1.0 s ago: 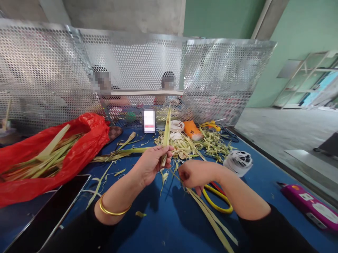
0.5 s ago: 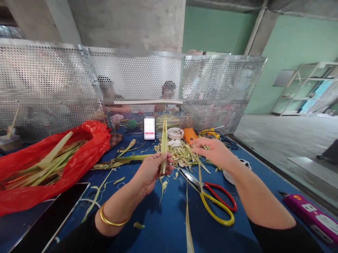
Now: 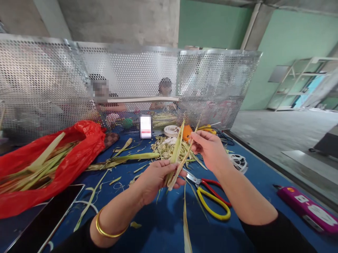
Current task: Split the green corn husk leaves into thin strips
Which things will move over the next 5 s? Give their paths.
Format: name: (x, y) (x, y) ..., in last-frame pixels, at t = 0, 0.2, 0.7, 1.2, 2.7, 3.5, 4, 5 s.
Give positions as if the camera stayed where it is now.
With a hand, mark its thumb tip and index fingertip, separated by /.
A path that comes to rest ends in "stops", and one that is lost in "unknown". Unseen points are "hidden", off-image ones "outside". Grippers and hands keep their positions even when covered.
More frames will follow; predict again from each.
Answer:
bundle of green corn husk strips: (175, 156) (177, 156) (178, 155) (160, 144) (178, 156) (177, 146) (185, 147) (153, 178)
pale corn husk strip: (186, 226) (186, 226) (186, 226) hidden (183, 155) (187, 142) hidden hidden
left hand: (178, 165)/(182, 170) (179, 166)/(184, 172) (180, 164)/(185, 168) (163, 155)/(167, 155) (179, 166)/(182, 171) (177, 161)/(179, 168) (178, 164)/(176, 174) (175, 158)/(171, 166)

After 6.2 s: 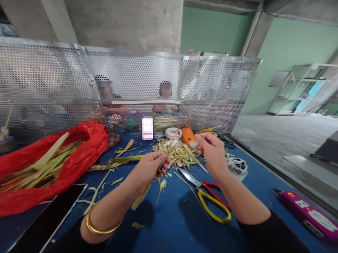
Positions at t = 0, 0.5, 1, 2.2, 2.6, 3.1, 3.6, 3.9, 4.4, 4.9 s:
bundle of green corn husk strips: (151, 181) (153, 179) (152, 183) (147, 180) (150, 185) (155, 194) (154, 190) (155, 190) (156, 193) (159, 197)
spool of white string: (236, 169) (236, 169) (236, 169) (236, 169) (236, 169) (233, 170) (229, 175) (237, 176) (243, 183) (224, 169)
left hand: (170, 156)/(169, 164) (173, 158)/(173, 167) (171, 156)/(172, 164) (170, 154)/(169, 164) (174, 158)/(172, 167) (182, 164)/(178, 174) (180, 161)/(177, 172) (180, 162)/(177, 172) (181, 163)/(179, 174) (182, 169)/(181, 178)
right hand: (194, 136)/(196, 143) (176, 151)/(181, 160) (188, 143)/(190, 147) (190, 151)/(189, 151) (226, 157)/(220, 155) (229, 164)/(243, 161) (224, 170)/(226, 157) (245, 181)/(227, 167) (232, 172)/(230, 171) (230, 173)/(225, 173)

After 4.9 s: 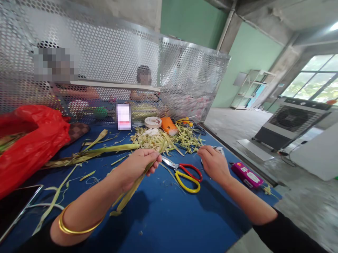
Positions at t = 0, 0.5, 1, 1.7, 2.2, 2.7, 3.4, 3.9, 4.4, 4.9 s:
bundle of green corn husk strips: (136, 183) (154, 206) (142, 192) (141, 191) (140, 192) (141, 190) (129, 176) (131, 179) (133, 180) (129, 180)
scissors with red and yellow handles: (182, 172) (182, 172) (182, 172) (208, 187) (201, 182) (200, 183) (197, 179) stops
left hand: (160, 155)/(160, 163) (174, 176)/(176, 183) (159, 162)/(160, 165) (157, 161)/(158, 163) (159, 162)/(159, 164) (158, 160)/(158, 162) (150, 146)/(149, 151) (154, 146)/(153, 155) (155, 149)/(153, 156) (148, 147)/(149, 152)
right hand: (200, 155)/(197, 156) (180, 209)/(174, 207) (194, 179)/(186, 168) (204, 190)/(195, 178) (193, 178)/(189, 176) (190, 179)/(188, 174) (195, 153)/(203, 141) (185, 148)/(188, 137) (154, 155)/(154, 162) (169, 140)/(169, 147)

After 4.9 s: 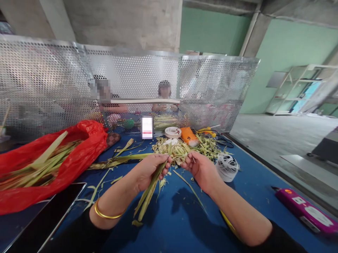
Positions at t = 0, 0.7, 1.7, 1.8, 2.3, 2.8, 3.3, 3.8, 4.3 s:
bundle of green corn husk strips: (152, 188) (154, 184) (158, 177) (160, 174) (146, 174) (161, 176) (150, 175) (158, 173) (153, 174)
left hand: (170, 157)/(170, 163) (173, 155)/(173, 161) (179, 177)/(180, 186) (180, 171)/(180, 181) (169, 158)/(169, 168) (180, 178)/(181, 189) (169, 156)/(171, 165) (176, 181)/(178, 187) (175, 158)/(174, 167)
right hand: (190, 152)/(191, 159) (182, 162)/(183, 163) (184, 163)/(186, 169) (184, 161)/(186, 167) (176, 178)/(175, 185) (188, 160)/(194, 170) (177, 177)/(175, 185) (185, 165)/(190, 175) (186, 159)/(185, 167)

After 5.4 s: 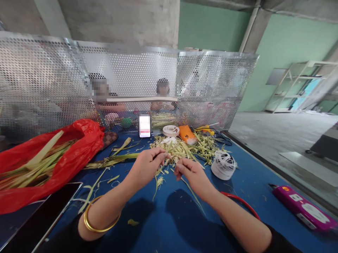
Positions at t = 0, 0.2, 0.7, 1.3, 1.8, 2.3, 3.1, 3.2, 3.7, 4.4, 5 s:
bundle of green corn husk strips: (148, 172) (145, 174) (159, 179) (157, 179) (147, 199) (154, 206) (164, 248) (162, 248) (154, 245) (150, 235) (152, 236)
left hand: (166, 154)/(168, 162) (166, 158)/(167, 167) (178, 179)/(178, 190) (173, 178)/(174, 187) (176, 165)/(173, 174) (174, 174)/(175, 176) (164, 203)/(164, 197) (166, 203)/(166, 204) (165, 205)/(164, 209) (169, 183)/(166, 187) (169, 191)/(170, 192)
right hand: (177, 164)/(178, 173) (177, 171)/(176, 179) (181, 165)/(185, 173) (175, 171)/(178, 180) (176, 170)/(174, 177) (176, 169)/(177, 177) (167, 189)/(171, 198) (168, 190)/(171, 199) (168, 191)/(172, 198) (167, 189)/(171, 198) (167, 182)/(169, 190)

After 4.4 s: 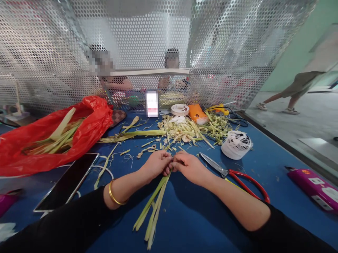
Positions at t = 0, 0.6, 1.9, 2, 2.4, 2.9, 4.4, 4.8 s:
left hand: (175, 158)/(172, 161) (175, 165)/(177, 166) (172, 164)/(174, 164) (171, 164)/(174, 165) (173, 161)/(171, 164) stops
right hand: (173, 163)/(177, 170) (174, 157)/(176, 164) (179, 159)/(174, 157) (178, 161)/(173, 160) (178, 162)/(173, 160) (178, 162)/(176, 163) (177, 167)/(179, 169) (175, 164)/(177, 167)

